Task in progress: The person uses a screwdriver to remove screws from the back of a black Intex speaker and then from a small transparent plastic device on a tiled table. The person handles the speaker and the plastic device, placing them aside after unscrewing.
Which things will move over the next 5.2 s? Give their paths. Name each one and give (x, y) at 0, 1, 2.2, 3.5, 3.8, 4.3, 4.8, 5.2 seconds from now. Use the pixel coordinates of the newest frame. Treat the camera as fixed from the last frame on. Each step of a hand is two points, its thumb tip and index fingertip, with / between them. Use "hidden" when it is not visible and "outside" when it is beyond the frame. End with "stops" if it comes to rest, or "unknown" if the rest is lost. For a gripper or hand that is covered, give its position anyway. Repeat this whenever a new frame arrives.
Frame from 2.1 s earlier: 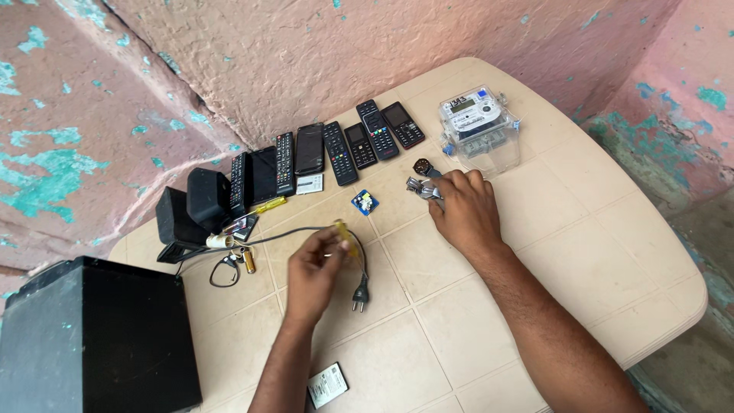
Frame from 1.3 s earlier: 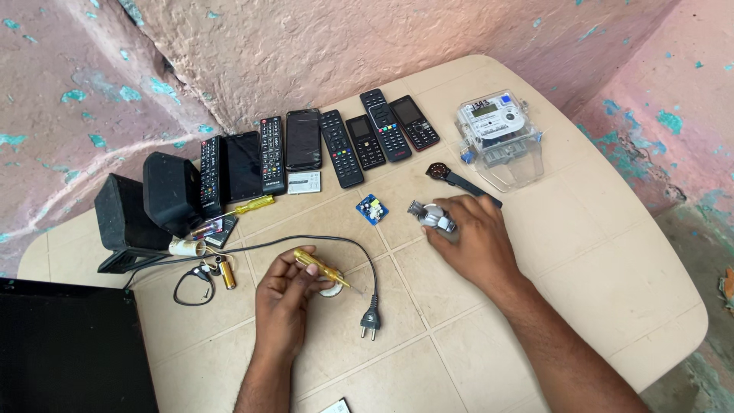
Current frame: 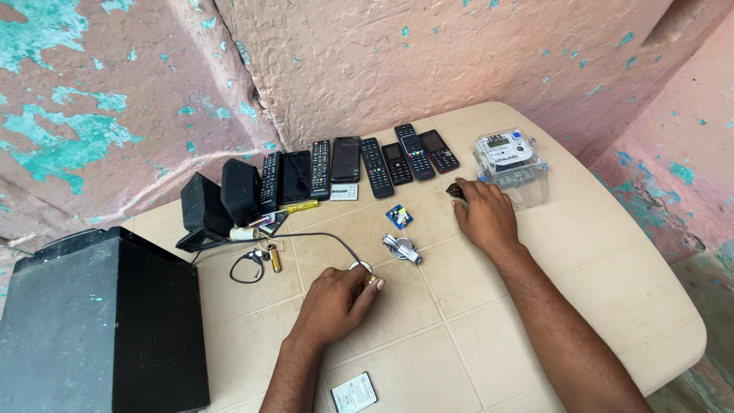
yellow tester screwdriver: (369, 279) (278, 290) (306, 276) (359, 285) (383, 260) (330, 276) (291, 292) (308, 288)
transparent plastic electric meter: (512, 166) (512, 166) (509, 163) (443, 189) (435, 187) (392, 225) (349, 276) (349, 273)
black wristwatch: (456, 192) (382, 262) (367, 288) (387, 287) (412, 263) (407, 254) (402, 244) (402, 244)
coiled white cable: (403, 249) (403, 249) (403, 249) (403, 249) (409, 249) (419, 244) (428, 240) (428, 240)
black power cord with plug: (325, 234) (314, 263) (277, 299) stops
left hand: (379, 283)/(365, 292) (277, 260)/(272, 282) (297, 246)/(297, 259) (384, 296)/(357, 263) (406, 269)/(380, 240) (346, 256)/(337, 251) (282, 277)/(287, 252) (300, 289)/(287, 270)
right hand: (457, 205)/(461, 182) (375, 247)/(377, 246) (487, 187)/(547, 150) (433, 227)/(468, 168) (429, 227)/(466, 170) (392, 266)/(419, 203) (354, 316)/(370, 252) (349, 317)/(372, 249)

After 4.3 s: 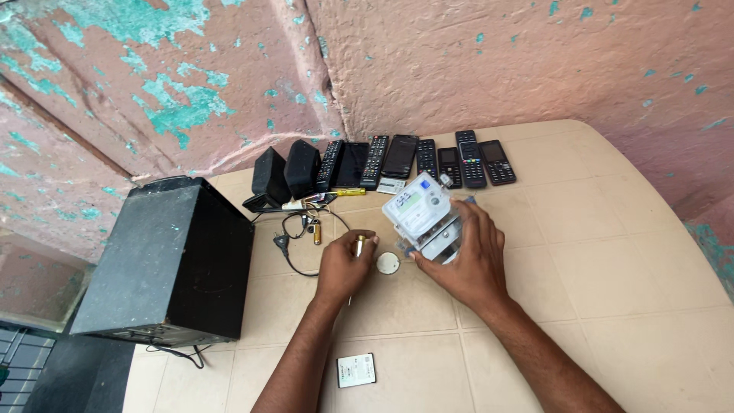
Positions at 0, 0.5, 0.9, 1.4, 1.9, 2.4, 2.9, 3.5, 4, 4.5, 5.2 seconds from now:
yellow tester screwdriver: (358, 255) (320, 259) (334, 260) (331, 256) (359, 270) (359, 266) (351, 240) (361, 245) (358, 245) (363, 242) hidden
transparent plastic electric meter: (425, 220) (366, 258) (367, 252) (371, 264) (373, 263) (375, 265) (379, 251) (379, 244) stops
left hand: (376, 240)/(370, 234) (314, 244)/(323, 224) (326, 258)/(319, 239) (322, 257)/(311, 239) (366, 271)/(355, 256) (364, 269)/(349, 242) (359, 249)/(342, 225) (372, 251)/(351, 230) (370, 251)/(350, 232) (361, 249)/(354, 228) (385, 240)/(384, 220)
right hand: (416, 259)/(454, 202) (372, 297)/(398, 241) (367, 297)/(402, 239) (389, 273)/(406, 251) (402, 261)/(395, 251) (391, 278)/(389, 253) (397, 256)/(399, 233) stops

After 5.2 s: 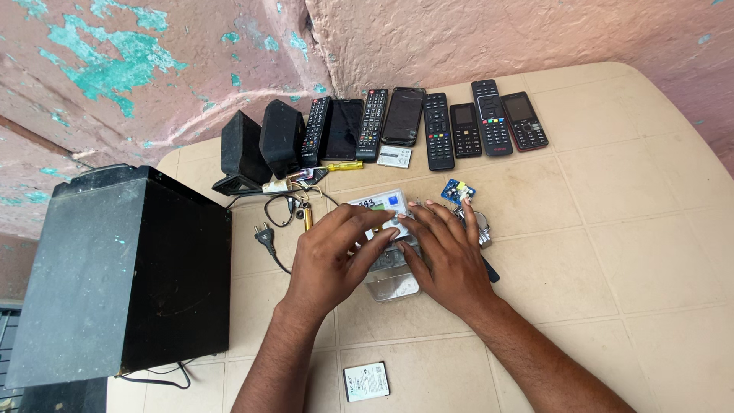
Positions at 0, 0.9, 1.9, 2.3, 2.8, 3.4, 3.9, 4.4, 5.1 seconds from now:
yellow tester screwdriver: hidden (387, 245) (390, 249) (386, 246) (381, 242) (375, 237) (372, 244) (349, 247) (321, 251)
left hand: (392, 238)/(390, 213) (382, 256)/(386, 238) (397, 259)/(383, 237) (396, 259)/(400, 235) (393, 259)/(400, 235) (384, 244)/(391, 216) (392, 243)/(375, 234) (388, 247)/(379, 236) (309, 224)/(309, 250)
right hand: (403, 249)/(405, 218) (391, 261)/(396, 250) (393, 266)/(393, 250) (401, 264)/(397, 248) (396, 262)/(395, 245) (420, 258)/(407, 254) (391, 267)/(397, 254) (400, 264)/(401, 243) (362, 293)/(378, 231)

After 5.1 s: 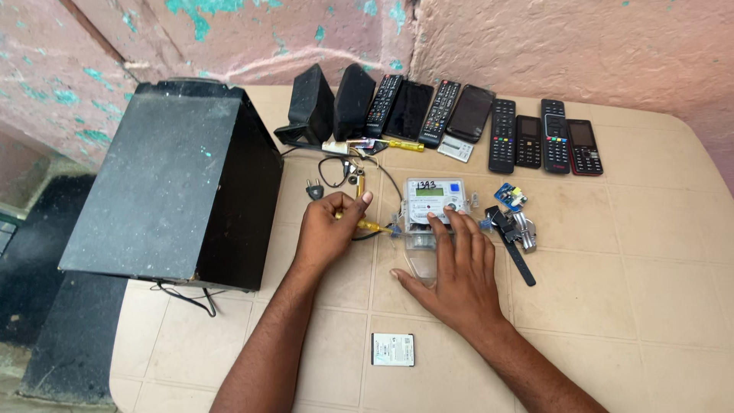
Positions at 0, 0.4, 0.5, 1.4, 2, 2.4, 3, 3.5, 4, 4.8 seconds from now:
yellow tester screwdriver: (367, 225) (386, 255) (384, 256) (336, 268) stops
transparent plastic electric meter: (435, 223) (437, 223) (437, 221) (438, 233) (428, 234) (426, 232) (427, 234) (423, 232) (421, 237) (444, 239)
left hand: (370, 195)/(361, 221) (378, 218)/(364, 234) (378, 215)/(366, 223) (414, 249)/(395, 238) (408, 244)/(396, 236) (409, 238)/(396, 237) (408, 236)/(396, 241) (407, 234)/(396, 237) (400, 234)/(391, 231) (442, 272)/(433, 259)
right hand: (403, 273)/(435, 217) (425, 270)/(436, 217) (429, 265)/(437, 219) (424, 239)/(432, 188) (417, 240)/(413, 220) (416, 237)/(410, 223) (418, 235)/(409, 221) (417, 238)/(407, 218) (415, 233)/(414, 217) (472, 273)/(458, 247)

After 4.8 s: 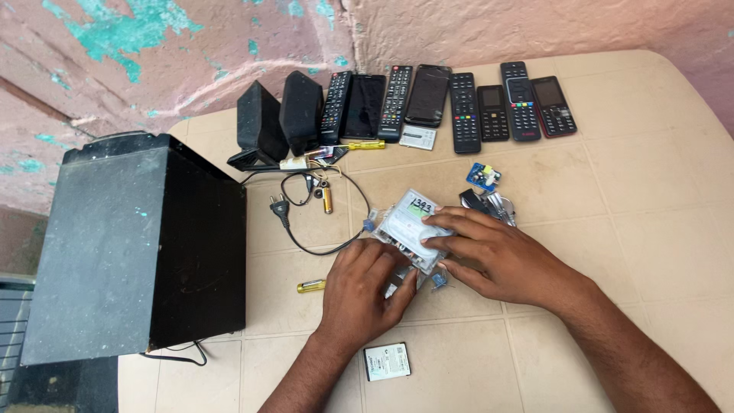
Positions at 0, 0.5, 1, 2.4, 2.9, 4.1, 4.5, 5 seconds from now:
transparent plastic electric meter: (408, 240) (407, 236) (406, 238) (404, 238) (415, 231) (421, 224) (418, 224) (421, 231)
left hand: (411, 276)/(400, 264) (423, 280)/(419, 271) (425, 280)/(421, 274) (424, 277)/(420, 276) (424, 270)/(420, 262) (419, 242)/(379, 183) (420, 246)/(382, 194) (422, 247)/(384, 192)
right hand: (442, 270)/(426, 244) (437, 265)/(425, 244) (441, 268)/(423, 245) (438, 263)/(423, 252) (449, 247)/(429, 227) (459, 229)/(464, 221) (456, 222)/(462, 214) (461, 227)/(463, 221)

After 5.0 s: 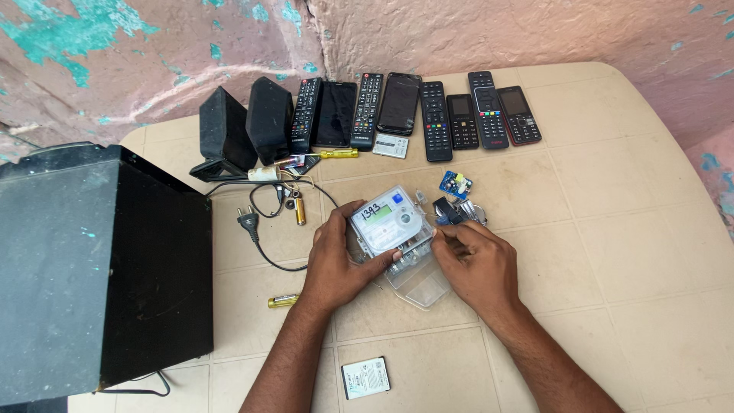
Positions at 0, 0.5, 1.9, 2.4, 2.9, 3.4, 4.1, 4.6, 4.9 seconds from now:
left hand: (398, 257)/(358, 202) (404, 259)/(374, 198) (398, 271)/(402, 257) (402, 277)/(410, 258) (398, 275)/(409, 255) (400, 281)/(411, 256) (405, 260)/(355, 197) (415, 259)/(370, 207) (416, 264)/(367, 218)
right hand: (436, 236)/(439, 230) (442, 235)/(440, 226) (433, 260)/(435, 218) (444, 259)/(436, 217) (446, 257)/(438, 216) (439, 251)/(434, 219) (455, 254)/(443, 223) (448, 248)/(452, 228) (452, 255)/(456, 236)

